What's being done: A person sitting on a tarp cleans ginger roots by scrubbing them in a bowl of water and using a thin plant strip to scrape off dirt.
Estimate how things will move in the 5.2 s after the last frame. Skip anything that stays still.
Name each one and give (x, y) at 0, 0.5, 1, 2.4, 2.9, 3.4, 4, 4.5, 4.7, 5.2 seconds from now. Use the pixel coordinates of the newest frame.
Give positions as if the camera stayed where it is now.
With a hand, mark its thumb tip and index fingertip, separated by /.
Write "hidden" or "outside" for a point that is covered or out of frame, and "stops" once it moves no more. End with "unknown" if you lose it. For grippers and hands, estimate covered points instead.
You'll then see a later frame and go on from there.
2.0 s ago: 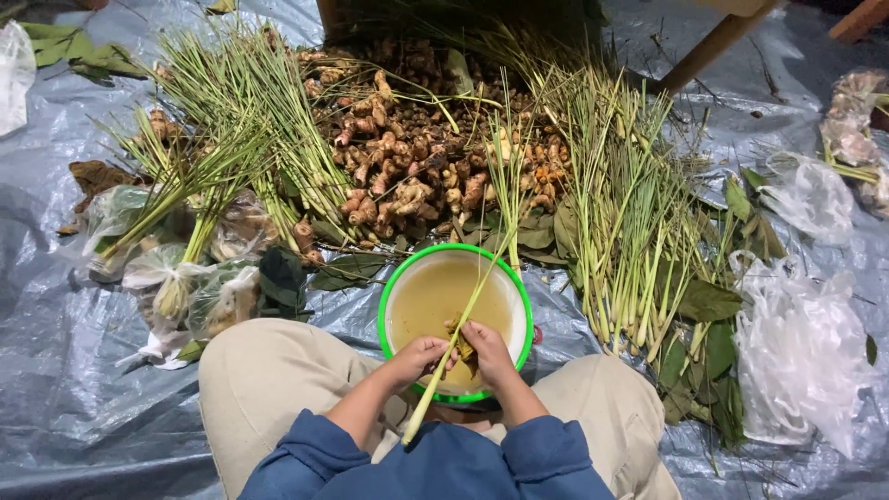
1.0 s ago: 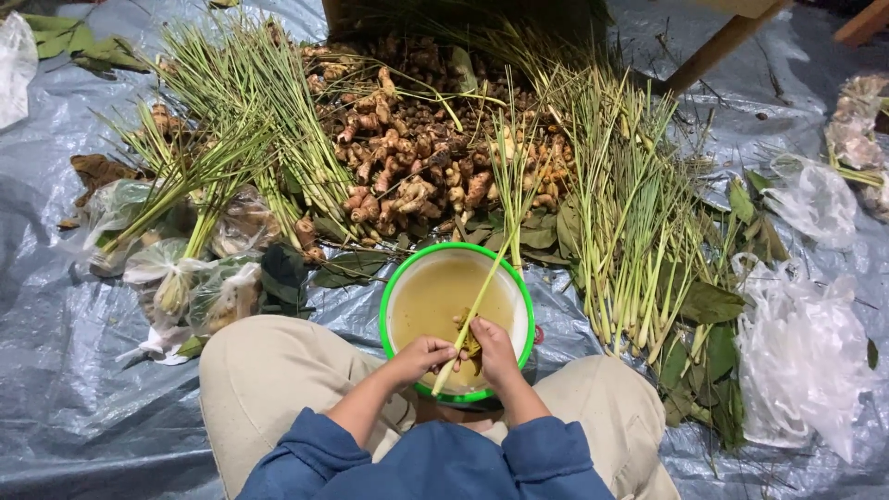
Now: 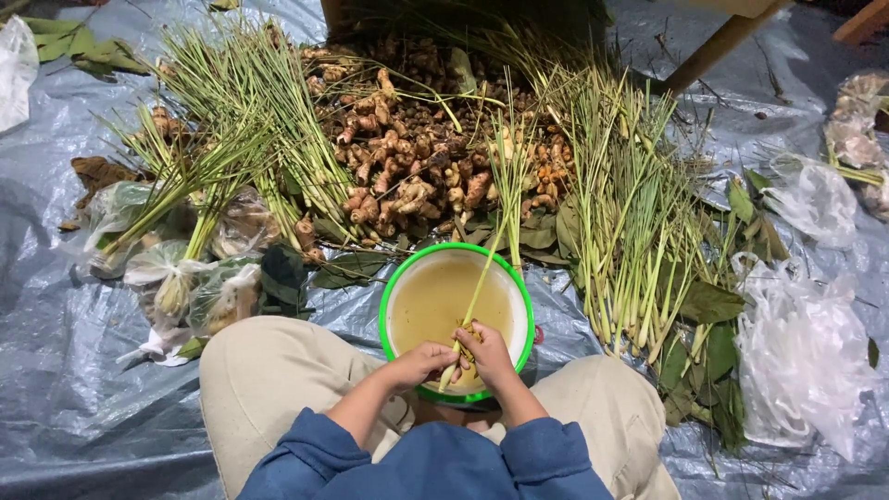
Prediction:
lemongrass stalk: (485, 272) (498, 278) (513, 287) (491, 275) (485, 273) (481, 272) (486, 274) (489, 275) (491, 277) (498, 280)
yellow-brown scrubbing rag: (467, 353) (473, 347) (489, 340) (468, 338) (464, 341) (459, 346) (459, 349) (462, 344) (463, 344) (469, 341)
right hand: (456, 331)/(454, 337) (471, 324)/(464, 330) (490, 315)/(482, 324) (473, 318)/(464, 318) (471, 319)/(465, 320) (453, 332)/(453, 341) (454, 330)/(455, 339) (461, 327)/(458, 333) (464, 326)/(461, 329) (474, 323)/(470, 327)

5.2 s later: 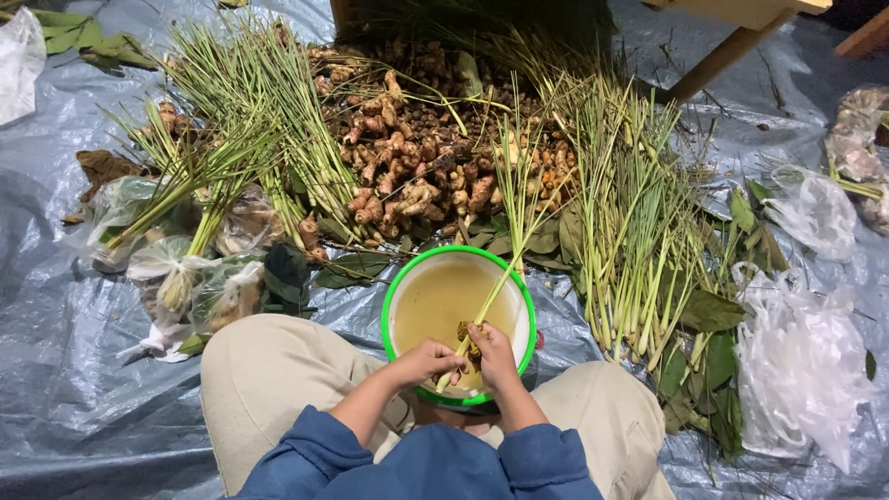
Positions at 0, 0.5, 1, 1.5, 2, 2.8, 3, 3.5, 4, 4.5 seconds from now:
lemongrass stalk: (501, 282) (508, 286) (512, 289) (516, 294) (506, 284) (484, 270) (488, 273) (491, 272) (497, 276) (499, 278)
yellow-brown scrubbing rag: (471, 342) (477, 340) (484, 338) (490, 334) (479, 330) (463, 350) (461, 350) (461, 349) (467, 347) (471, 343)
left hand: (462, 361)/(455, 379) (462, 364)/(459, 379) (464, 368)/(460, 382) (463, 372)/(458, 386) (459, 355)/(454, 380) (456, 339)/(450, 368) (455, 346)/(448, 372) (457, 350)/(453, 371) stops
right hand: (476, 324)/(472, 328) (479, 320)/(476, 326) (485, 316)/(482, 324) (492, 312)/(488, 321) (490, 311)/(480, 318) (459, 335)/(457, 341) (451, 338)/(454, 343) (453, 331)/(454, 335) (465, 327)/(465, 335) (473, 323)/(471, 332)

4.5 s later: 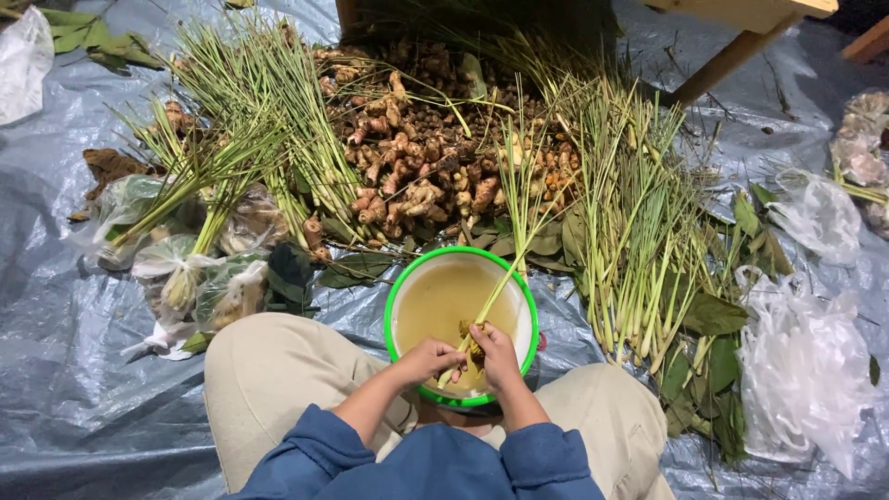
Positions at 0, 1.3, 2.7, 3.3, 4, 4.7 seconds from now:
lemongrass stalk: (503, 279) (519, 293) (486, 270) (496, 275) (506, 282) (513, 288)
yellow-brown scrubbing rag: (474, 344) (491, 337) (466, 347) (463, 351) (468, 350) (476, 343)
left hand: (462, 355)/(459, 373) (463, 365)/(460, 382) (450, 339)/(448, 362) (458, 351)/(451, 372) (457, 356)/(452, 376) (458, 360)/(452, 381)
right hand: (476, 325)/(474, 333) (493, 316)/(489, 319) (466, 328)/(456, 336) (459, 334)/(460, 343) (471, 326)/(467, 334) (479, 319)/(478, 333)

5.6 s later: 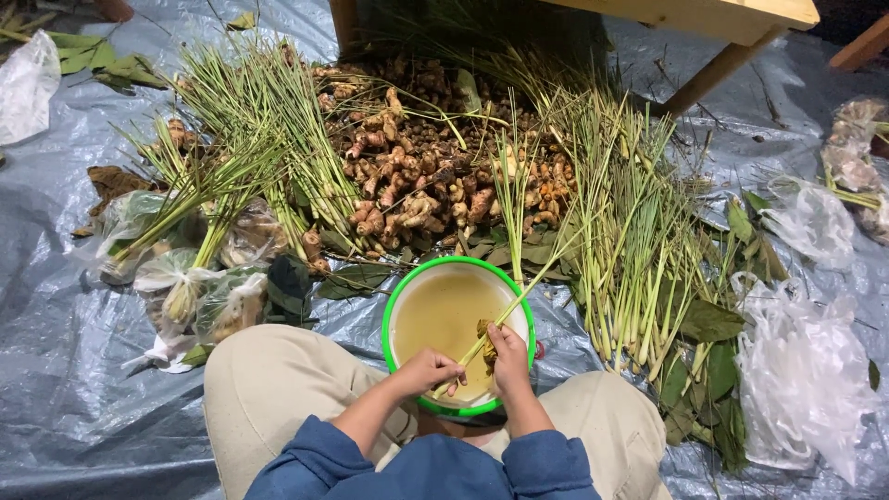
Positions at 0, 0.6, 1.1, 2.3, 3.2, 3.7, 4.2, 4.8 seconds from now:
lemongrass stalk: (518, 300) (521, 305) (524, 308) (496, 282) (508, 289) (513, 293) (516, 299) (519, 303)
yellow-brown scrubbing rag: (488, 344) (496, 343) (502, 340) (462, 355) (468, 358) (473, 354) (482, 349) (490, 348)
left hand: (461, 370)/(452, 392) (461, 371)/(456, 389) (461, 374)/(459, 390) (453, 350)/(450, 373) (459, 357)/(452, 379) (458, 363)/(453, 380) (460, 365)/(450, 386) (460, 371)/(460, 387)
right hand: (490, 320)/(489, 335) (497, 318)/(496, 332) (509, 317)/(503, 321) (456, 341)/(457, 345) (465, 338)/(465, 343) (474, 332)/(473, 340) (481, 328)/(481, 337) (490, 323)/(491, 336)

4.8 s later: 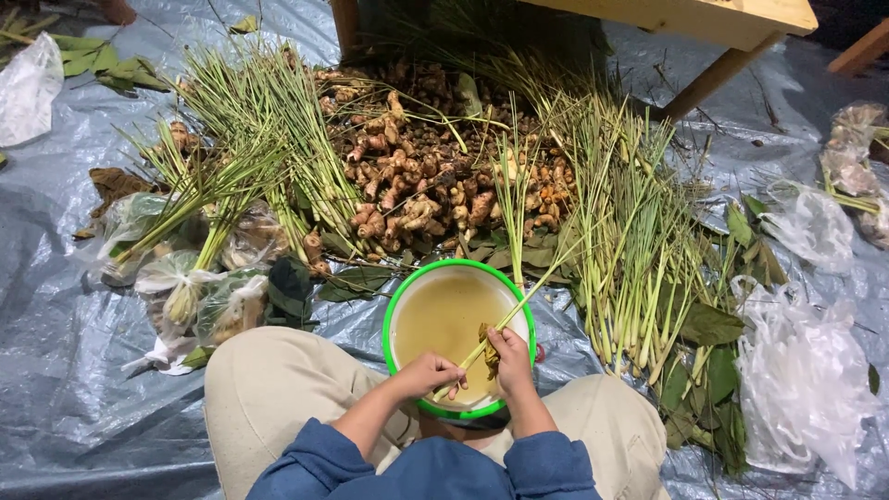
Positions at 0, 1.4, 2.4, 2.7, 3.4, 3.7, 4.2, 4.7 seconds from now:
lemongrass stalk: (520, 304) (529, 313) (495, 285) (489, 281) (495, 285) (496, 286) (502, 287) (506, 289)
yellow-brown scrubbing rag: (490, 349) (507, 342) (473, 348) (466, 354) (463, 360) (463, 360) (466, 358) (470, 354)
right hand: (491, 323)/(491, 336) (510, 315)/(505, 322) (477, 328)/(466, 333) (464, 343)/(457, 344) (458, 346)/(458, 352) (462, 343)/(461, 349) (467, 340)/(465, 345) (472, 336)/(468, 341)

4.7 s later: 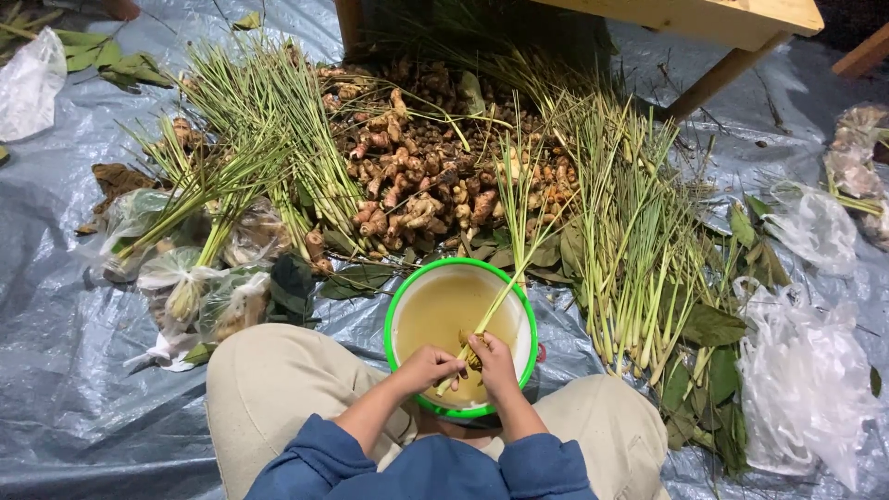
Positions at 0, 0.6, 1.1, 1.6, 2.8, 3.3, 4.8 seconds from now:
lemongrass stalk: (507, 289) (511, 292) (513, 294) (515, 298) (518, 308) (521, 311) (477, 329)
yellow-brown scrubbing rag: (471, 353) (476, 350) (480, 349) (485, 346) (498, 342) (504, 340) (468, 358)
left hand: (460, 365)/(457, 381) (461, 369)/(457, 385) (463, 371)/(455, 388) (465, 373)/(455, 392) (467, 387)/(459, 401) (469, 392)/(461, 404) (459, 364)/(457, 379)
right hand: (473, 335)/(469, 340) (476, 333)/(472, 336) (480, 330)/(477, 334) (487, 327)/(483, 332) (499, 319)/(495, 324) (505, 317)/(501, 318) (467, 337)/(464, 342)

